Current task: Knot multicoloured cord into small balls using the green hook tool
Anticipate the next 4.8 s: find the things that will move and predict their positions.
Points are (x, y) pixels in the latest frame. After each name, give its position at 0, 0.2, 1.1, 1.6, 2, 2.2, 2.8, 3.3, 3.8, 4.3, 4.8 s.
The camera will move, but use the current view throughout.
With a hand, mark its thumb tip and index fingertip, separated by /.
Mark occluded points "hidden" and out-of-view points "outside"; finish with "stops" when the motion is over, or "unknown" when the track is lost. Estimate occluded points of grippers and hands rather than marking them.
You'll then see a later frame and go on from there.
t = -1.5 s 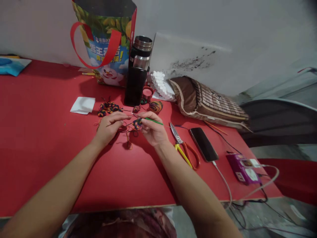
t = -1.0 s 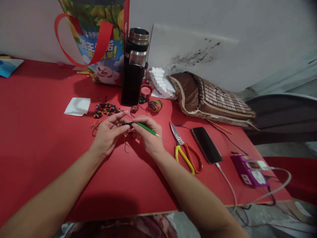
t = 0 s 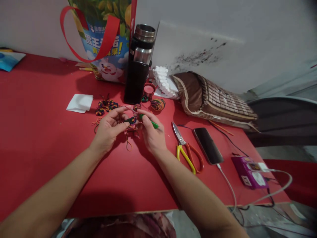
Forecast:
green-handled crochet hook: (150, 122) (149, 123) (149, 123) (150, 129) (151, 125) stops
small multicoloured knotted cord piece: (132, 122) (133, 121) (135, 126) (133, 128) (133, 125) stops
left hand: (132, 124)/(129, 109) (132, 123)/(127, 108) (135, 128)/(135, 113) (136, 132)/(137, 116) (134, 125)/(134, 112) (132, 122)/(132, 111) (134, 128)/(133, 110) (133, 127)/(132, 110) (133, 124)/(131, 110) (131, 121)/(131, 110) (134, 124)/(132, 109)
right hand: (142, 116)/(136, 112) (140, 116)/(135, 111) (142, 119)/(134, 113) (134, 124)/(132, 120) (137, 120)/(137, 113) (136, 122)/(136, 114) stops

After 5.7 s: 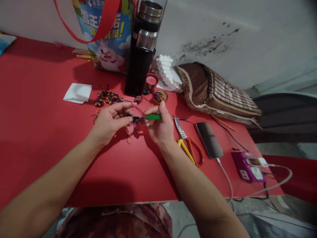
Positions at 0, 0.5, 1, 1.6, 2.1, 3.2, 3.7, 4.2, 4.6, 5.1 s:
green-handled crochet hook: (154, 117) (152, 116) (150, 116) (151, 121) (155, 120) (151, 125) (158, 119) (157, 119) (156, 118) (160, 118)
right hand: (162, 97)/(146, 114) (159, 103)/(142, 110) (157, 103)/(141, 112) (138, 116)/(136, 108) (137, 113)/(140, 112) (141, 114)/(137, 112) (144, 113)/(140, 109) (138, 114)/(140, 111) (138, 114)/(142, 111) (152, 110)/(147, 117)

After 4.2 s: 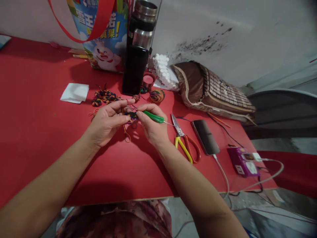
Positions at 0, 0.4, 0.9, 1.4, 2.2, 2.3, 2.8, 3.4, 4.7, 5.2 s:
green-handled crochet hook: (154, 117) (153, 116) (156, 116) (161, 117) (161, 117) (161, 118) (161, 118) (161, 118) (159, 122) (151, 129)
left hand: (134, 118)/(135, 101) (132, 116)/(134, 101) (135, 118)/(136, 105) (133, 115)/(135, 103) (134, 115)/(135, 104) (134, 115)/(135, 104) (133, 116)/(135, 104) (134, 115)/(132, 104) (130, 115)/(130, 102) (132, 114)/(128, 102)
right hand: (135, 112)/(137, 110) (135, 112)/(139, 110) (149, 108)/(144, 115) (151, 109)/(145, 116) (151, 109)/(145, 118) (151, 109)/(145, 118) (151, 110)/(145, 119) (150, 108)/(144, 116) (143, 112)/(137, 119) (135, 119)/(131, 118)

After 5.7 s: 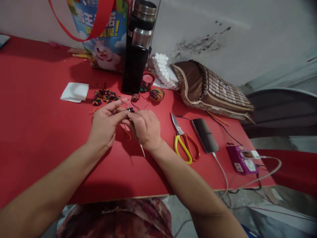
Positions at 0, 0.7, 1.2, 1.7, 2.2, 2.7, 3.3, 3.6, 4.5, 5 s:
green-handled crochet hook: (135, 130) (152, 127) (157, 118) (151, 114) (149, 113) (149, 117) (148, 119) (144, 123) (151, 121) (154, 122)
small multicoloured knotted cord piece: (130, 112) (129, 114) (128, 120) (132, 119) (129, 115) (131, 118) (133, 118) (130, 118) (127, 117) (123, 117)
left hand: (131, 111)/(129, 101) (127, 113)/(134, 100) (129, 118)/(139, 104) (135, 117)/(134, 101) (133, 114)/(130, 97) (136, 116)/(133, 95) (137, 115)/(133, 97) (138, 117)/(133, 98) (134, 116)/(133, 94) (131, 116)/(132, 94)
right hand: (124, 120)/(126, 115) (134, 116)/(133, 121) (139, 108)/(140, 118) (142, 106)/(139, 114) (140, 106)/(135, 110) (146, 105)/(138, 108) (140, 111)/(134, 110) (135, 121)/(130, 111) (143, 115)/(136, 111) (143, 117)/(137, 113)

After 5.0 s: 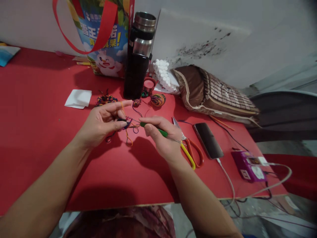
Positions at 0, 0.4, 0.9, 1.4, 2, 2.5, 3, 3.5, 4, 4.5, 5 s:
green-handled crochet hook: (155, 129) (157, 130) (159, 129) (153, 122) (150, 130) (159, 129) (164, 127) (165, 127) (159, 133) (162, 130) (164, 126)
small multicoloured knotted cord piece: (125, 124) (122, 124) (123, 126) (132, 122) (136, 125) (136, 137) (135, 133) (134, 131) (132, 128) stops
left hand: (132, 123)/(133, 102) (128, 125)/(134, 106) (132, 127)/(136, 111) (137, 122)/(137, 104) (141, 125)/(138, 109) (143, 139)/(149, 123) (138, 137)/(145, 120) (137, 132)/(144, 119) (135, 127)/(139, 115) (138, 127)/(139, 112) (138, 127)/(140, 113)
right hand: (144, 124)/(138, 120) (144, 126)/(139, 124) (150, 124)/(144, 125) (151, 114)/(143, 114) (142, 125)/(139, 117) (162, 108)/(149, 129) (165, 109)/(153, 128) (163, 110)/(150, 125) (151, 120)/(141, 131) (156, 115)/(145, 127) (162, 108)/(149, 123)

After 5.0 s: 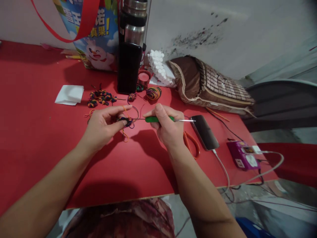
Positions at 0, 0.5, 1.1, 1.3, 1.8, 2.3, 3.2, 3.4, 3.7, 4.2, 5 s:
green-handled crochet hook: (159, 119) (158, 120) (157, 121) (156, 123) (147, 135) (139, 132) (148, 136) (149, 132) (152, 127) (149, 118) (144, 117)
small multicoloured knotted cord piece: (127, 122) (127, 123) (127, 122) (127, 122) (127, 121) (123, 116) (124, 115) (123, 116) (123, 117) (131, 120) (132, 118)
left hand: (132, 121)/(134, 107) (132, 121)/(134, 108) (132, 122)/(134, 107) (132, 122)/(134, 107) (133, 121)/(132, 107) (131, 116)/(128, 103) (127, 114)/(127, 100) (125, 116)/(128, 101) (128, 116)/(131, 104) (134, 119)/(131, 101) (133, 117)/(130, 98)
right hand: (156, 100)/(144, 117) (154, 101)/(143, 117) (151, 104)/(142, 118) (147, 109)/(138, 121) (133, 123)/(131, 124) (125, 127)/(126, 117) (134, 124)/(129, 123) (138, 122)/(130, 124) (145, 112)/(134, 120) (158, 100)/(137, 113) (151, 96)/(135, 110)

